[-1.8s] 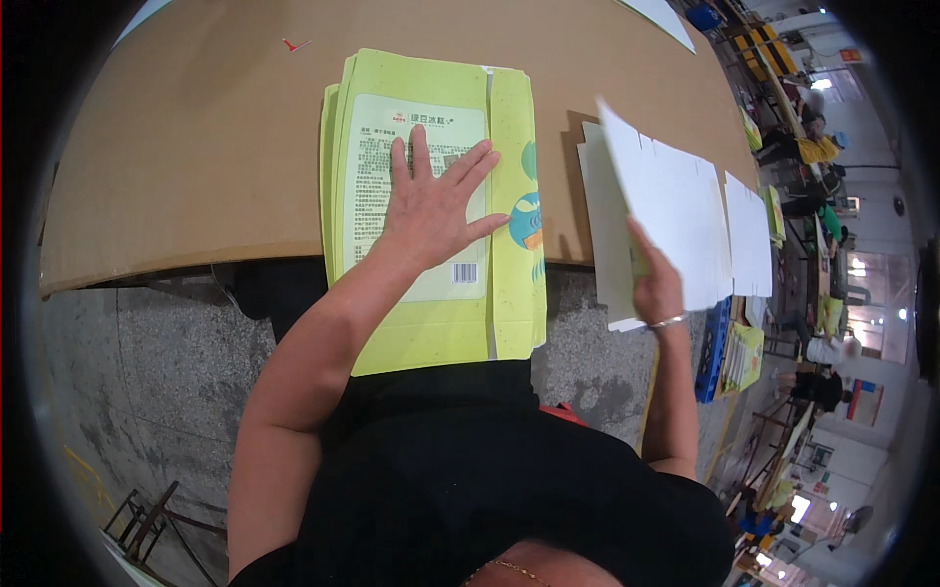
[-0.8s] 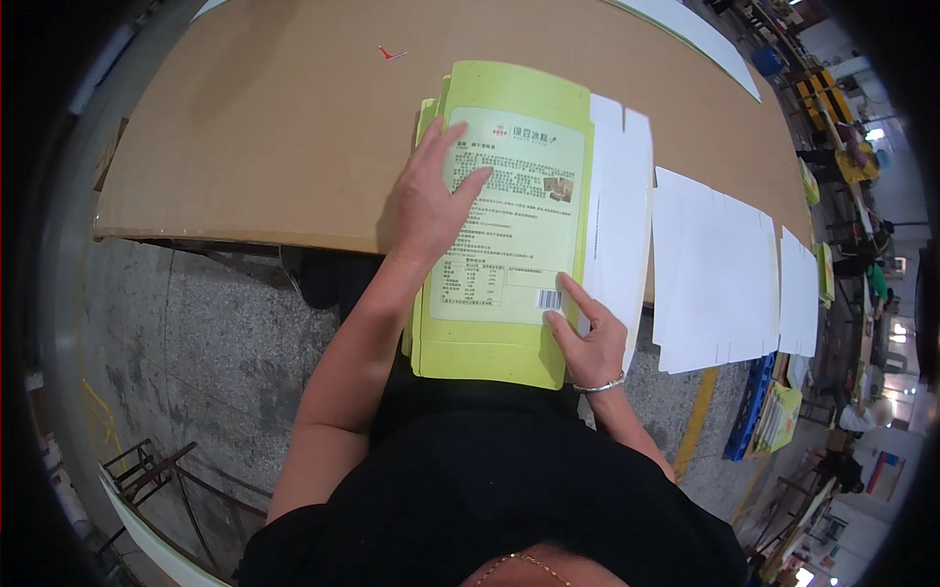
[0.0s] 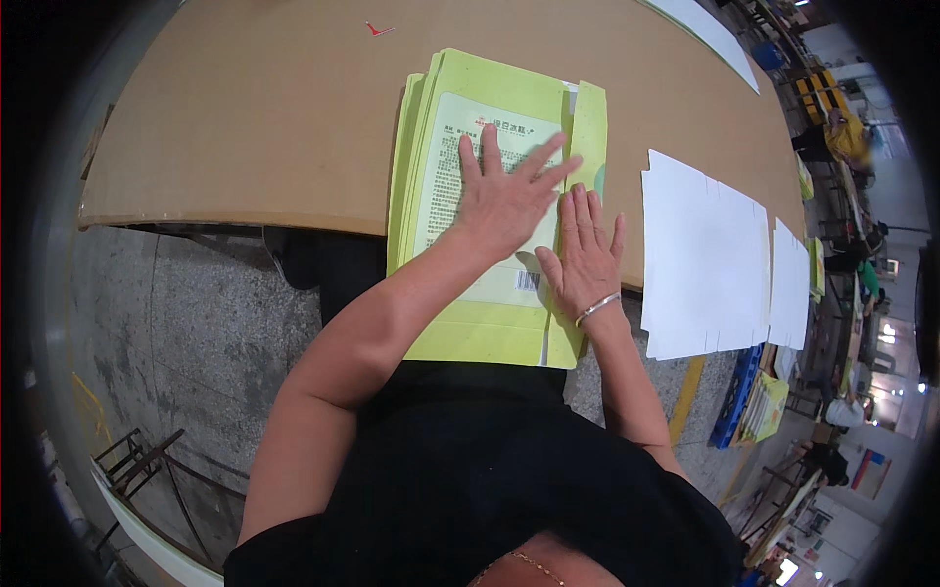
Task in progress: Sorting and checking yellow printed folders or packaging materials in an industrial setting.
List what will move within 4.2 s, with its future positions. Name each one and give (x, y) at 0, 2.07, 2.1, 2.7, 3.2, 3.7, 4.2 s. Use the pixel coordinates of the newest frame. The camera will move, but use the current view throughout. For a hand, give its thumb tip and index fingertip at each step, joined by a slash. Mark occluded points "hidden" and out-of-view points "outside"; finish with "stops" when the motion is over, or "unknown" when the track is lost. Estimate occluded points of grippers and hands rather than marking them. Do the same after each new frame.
yellow-green printed carton blank: (707, 261) (511, 220) (513, 219) (553, 214) (642, 200) stops
yellow-green printed carton blank: hidden (714, 264) (714, 264) (714, 264) (714, 266) (619, 204) (580, 214)
left hand: (549, 188)/(561, 146) (517, 190)/(521, 148) (520, 193)/(519, 149) (562, 203)/(569, 155) (553, 222)/(554, 160) (532, 213)/(532, 157) (508, 192)/(505, 141)
right hand: (540, 246)/(572, 193) (558, 307)/(565, 277) (566, 307)/(568, 287) (532, 256)/(571, 200) (651, 318)/(661, 261) (648, 295)/(648, 246) (571, 280)/(590, 228)

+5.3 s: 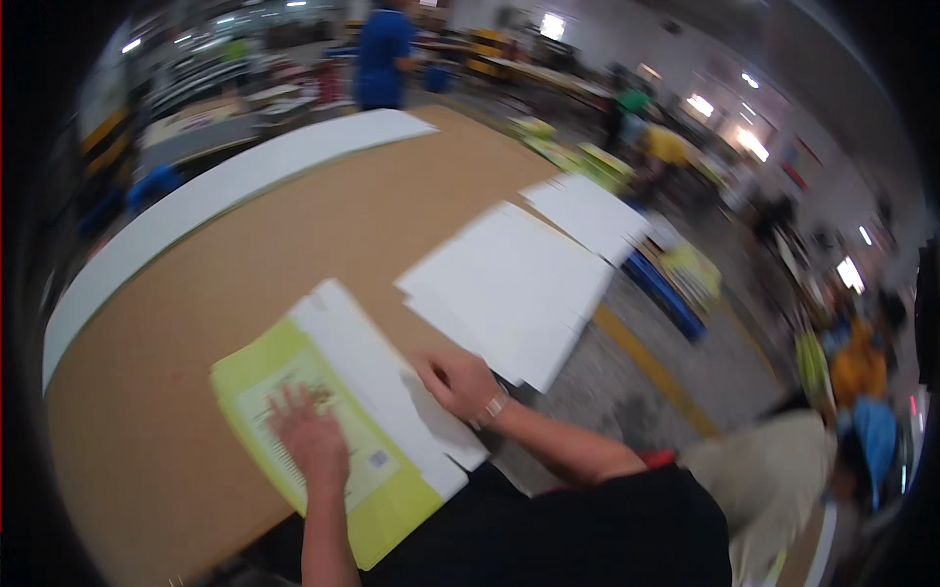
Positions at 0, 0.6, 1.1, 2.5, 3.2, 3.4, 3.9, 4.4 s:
yellow-green printed carton blank: (350, 418) (328, 440) (330, 434) hidden hidden hidden hidden hidden
yellow-green printed carton blank: (510, 293) (510, 293) (503, 284) (339, 419) (343, 431) stops
yellow-green printed carton blank: hidden hidden hidden (469, 317) (469, 317) (469, 317) (477, 293) (390, 344)
right hand: (421, 373)/(414, 358) (352, 458)/(343, 408) (505, 381)/(462, 347) (406, 456)/(380, 423) (375, 419)/(358, 382) (435, 386)/(419, 352) (506, 340)/(460, 314) (491, 346)/(458, 297)

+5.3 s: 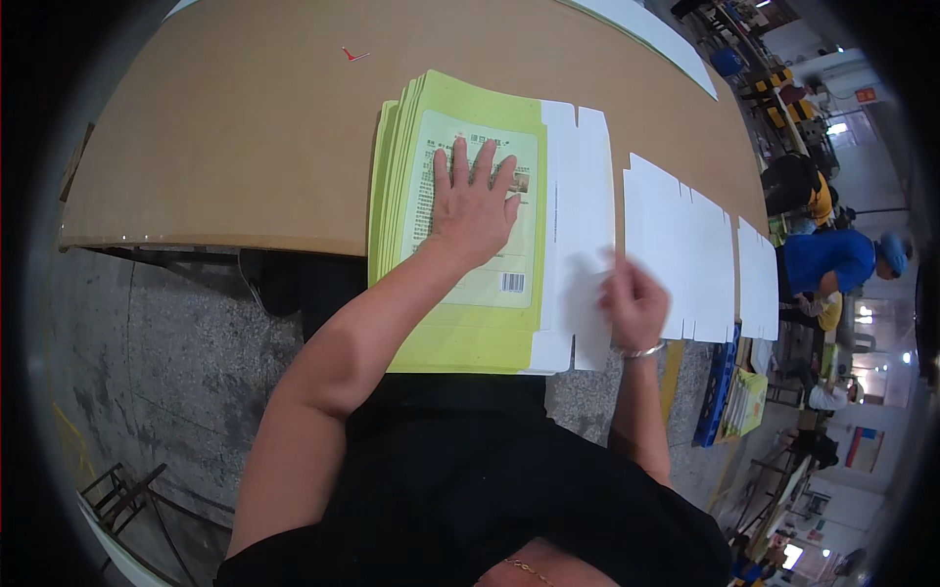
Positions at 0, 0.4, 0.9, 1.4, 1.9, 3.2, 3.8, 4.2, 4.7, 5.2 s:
yellow-green printed carton blank: (683, 252) (683, 252) (683, 252) (690, 211) (551, 206) (483, 219) (478, 208) stops
yellow-green printed carton blank: (758, 282) (758, 282) (758, 282) (758, 282) (758, 282) (758, 282) (747, 276) (740, 281) (715, 270) (699, 286)
left hand: (521, 195)/(514, 155) (524, 194)/(523, 153) (555, 232)/(549, 173) (552, 233)/(546, 172) (481, 136)/(478, 111) (523, 229)/(528, 173) (493, 231)/(488, 166) (500, 229)/(487, 164) (493, 228)/(504, 167) (511, 211)/(517, 158)
right hand: (608, 275)/(610, 251) (571, 241)/(566, 188) (625, 261)/(640, 231) (737, 295)/(747, 224) (571, 303)/(591, 256) (561, 263)/(568, 237) (729, 326)/(730, 332) (690, 316)/(703, 317) (598, 328)/(627, 317) (566, 262)/(607, 226)

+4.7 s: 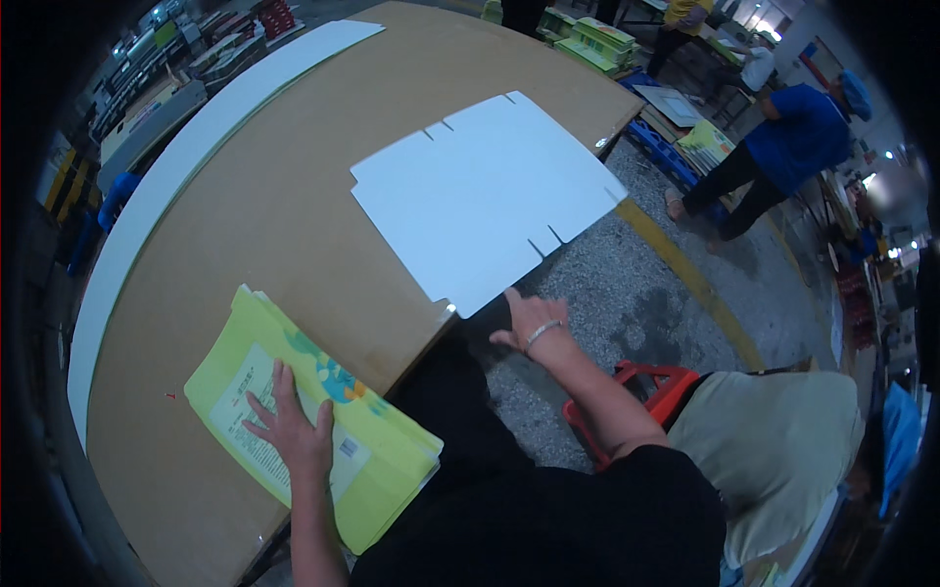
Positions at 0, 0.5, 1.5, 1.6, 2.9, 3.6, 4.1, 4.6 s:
yellow-green printed carton blank: (485, 198) (493, 225) (328, 414) (327, 413) (294, 418) (272, 436) (314, 431) (269, 459)
left hand: (330, 406)/(284, 369) (323, 383)/(282, 353) (321, 389)/(282, 365) (319, 384)/(280, 363) (311, 391)/(272, 365) (322, 384)/(302, 348) (344, 397)/(296, 354) (266, 458)/(205, 454)
right hand: (491, 343)/(507, 297) (409, 337)/(403, 268) (392, 394)/(352, 343) (382, 411)/(340, 359) (379, 300)/(364, 294) (341, 377)/(313, 362) (351, 408)/(352, 351) (364, 405)/(359, 357)

